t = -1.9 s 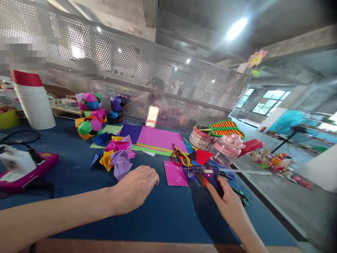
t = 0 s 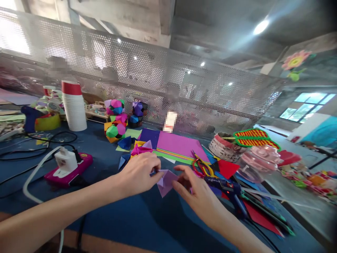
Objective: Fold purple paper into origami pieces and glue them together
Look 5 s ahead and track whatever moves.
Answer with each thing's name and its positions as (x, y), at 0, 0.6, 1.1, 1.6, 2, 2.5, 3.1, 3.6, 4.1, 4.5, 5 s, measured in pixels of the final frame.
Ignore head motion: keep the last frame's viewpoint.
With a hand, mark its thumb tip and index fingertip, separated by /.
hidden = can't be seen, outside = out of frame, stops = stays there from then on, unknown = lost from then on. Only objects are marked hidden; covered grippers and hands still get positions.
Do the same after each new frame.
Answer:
light purple origami piece: (167, 183) (171, 179) (158, 195) (159, 190) (158, 190) (162, 185) (161, 189) (160, 191) (163, 188) stops
light purple origami piece: (160, 176) (151, 172) (145, 164) stops
left hand: (164, 170)/(157, 174) (149, 169)/(155, 166) (161, 180)/(165, 186) (164, 183)/(168, 178) (161, 181)/(165, 174) (166, 182)/(167, 181) (162, 185)/(167, 186) (158, 184)/(166, 185) (163, 183)/(170, 182) (166, 182)/(164, 185) (168, 182)/(160, 183)
right hand: (174, 182)/(173, 171) (174, 173)/(172, 174) (165, 188)/(164, 187) (167, 188)/(170, 182) (165, 184)/(169, 192) (170, 181)/(176, 190) (167, 185)/(169, 190) (166, 189)/(168, 194) (168, 189)/(169, 195) (164, 185)/(165, 198) (164, 182)/(165, 195)

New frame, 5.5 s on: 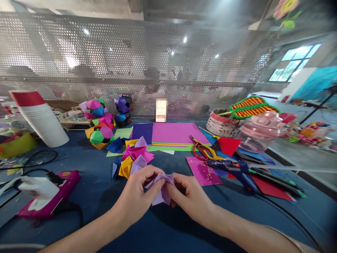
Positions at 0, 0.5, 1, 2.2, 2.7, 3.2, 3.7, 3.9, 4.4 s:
light purple origami piece: (162, 189) (162, 189) (159, 191) (165, 199) (163, 196) (167, 202) (168, 205) (168, 197) (164, 186)
left hand: (166, 179)/(167, 179) (166, 177)/(166, 184) (164, 176)/(163, 189) (161, 188)/(163, 197) (159, 181)/(159, 191) (161, 187)/(161, 198) (159, 194)/(163, 203) (159, 183)/(156, 196) (162, 186)/(167, 174)
right hand: (164, 183)/(168, 196) (171, 182)/(168, 183) (170, 186)/(165, 188) (173, 190)/(174, 197) (168, 181)/(169, 188) (172, 186)/(171, 196) (171, 191)/(169, 200) (168, 186)/(166, 185) (175, 185)/(170, 184)

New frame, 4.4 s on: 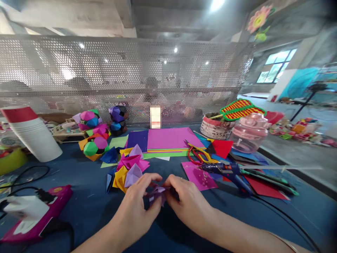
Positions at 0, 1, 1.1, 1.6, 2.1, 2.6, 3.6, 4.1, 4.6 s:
light purple origami piece: (158, 195) (159, 204) (158, 202) (159, 204) (159, 203) (158, 206) (159, 211) (160, 206) (160, 211)
left hand: (156, 195)/(161, 182) (160, 188)/(160, 193) (159, 187)/(159, 191) (160, 189)/(157, 194) (161, 190)/(160, 192) (161, 193)/(160, 197) (157, 197)/(158, 206) (157, 192)/(159, 199) (156, 199)/(159, 208)
right hand: (169, 193)/(165, 192) (164, 190)/(165, 195) (162, 189)/(164, 194) (163, 189)/(165, 194) (167, 191)/(160, 191) (168, 199)/(164, 202) (166, 197)/(166, 205) (163, 191)/(164, 196) (169, 197)/(172, 208)

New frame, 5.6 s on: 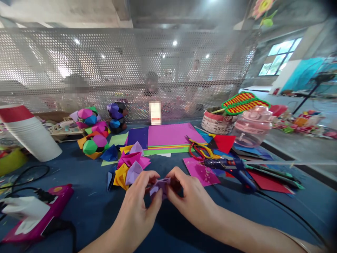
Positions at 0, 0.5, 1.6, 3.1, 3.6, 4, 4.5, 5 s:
light purple origami piece: (160, 188) (159, 199) (160, 199) (160, 207) (162, 207) (163, 205) (162, 206) (164, 203)
left hand: (159, 189)/(161, 182) (158, 185)/(159, 192) (158, 184)/(160, 188) (157, 191)/(160, 196) (157, 192)/(160, 197) (156, 191)/(156, 200) (154, 193)/(155, 205) (158, 201)/(164, 201)
right hand: (168, 187)/(168, 187) (169, 189)/(165, 192) (167, 188)/(165, 190) (162, 195)/(165, 197) (163, 193)/(163, 197) (168, 190)/(161, 193) (167, 192)/(163, 195) (167, 193)/(164, 199)

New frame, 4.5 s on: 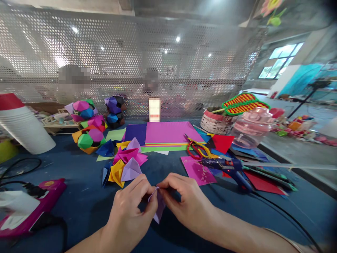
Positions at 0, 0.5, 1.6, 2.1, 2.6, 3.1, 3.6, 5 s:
light purple origami piece: (158, 204) (161, 202) (158, 187) (160, 193) (155, 187) (157, 193) (158, 189) (150, 186)
left hand: (151, 191)/(151, 204) (154, 199)/(161, 200) (156, 181)/(157, 172) (160, 194)/(161, 179) (157, 179)/(164, 179) (157, 183)/(166, 180) (156, 180)/(164, 175) (153, 175)/(154, 181)
right hand: (164, 191)/(159, 193) (163, 191)/(160, 197) (162, 178)/(161, 180) (162, 182)/(158, 182) (163, 185)/(160, 178) (165, 183)/(160, 186) (167, 174)/(167, 182) (237, 186)/(244, 186)

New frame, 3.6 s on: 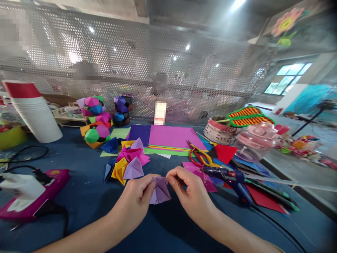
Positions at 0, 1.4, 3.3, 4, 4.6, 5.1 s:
blue hot glue gun: (231, 176) (231, 176) (182, 194) stops
light purple origami piece: (160, 190) (152, 186) hidden (150, 184) (149, 183) (148, 181)
left hand: (158, 181)/(166, 177) (156, 176)/(156, 182) unknown
right hand: (170, 176)/(169, 184) (238, 196)/(245, 198) (176, 194)/(185, 198) stops

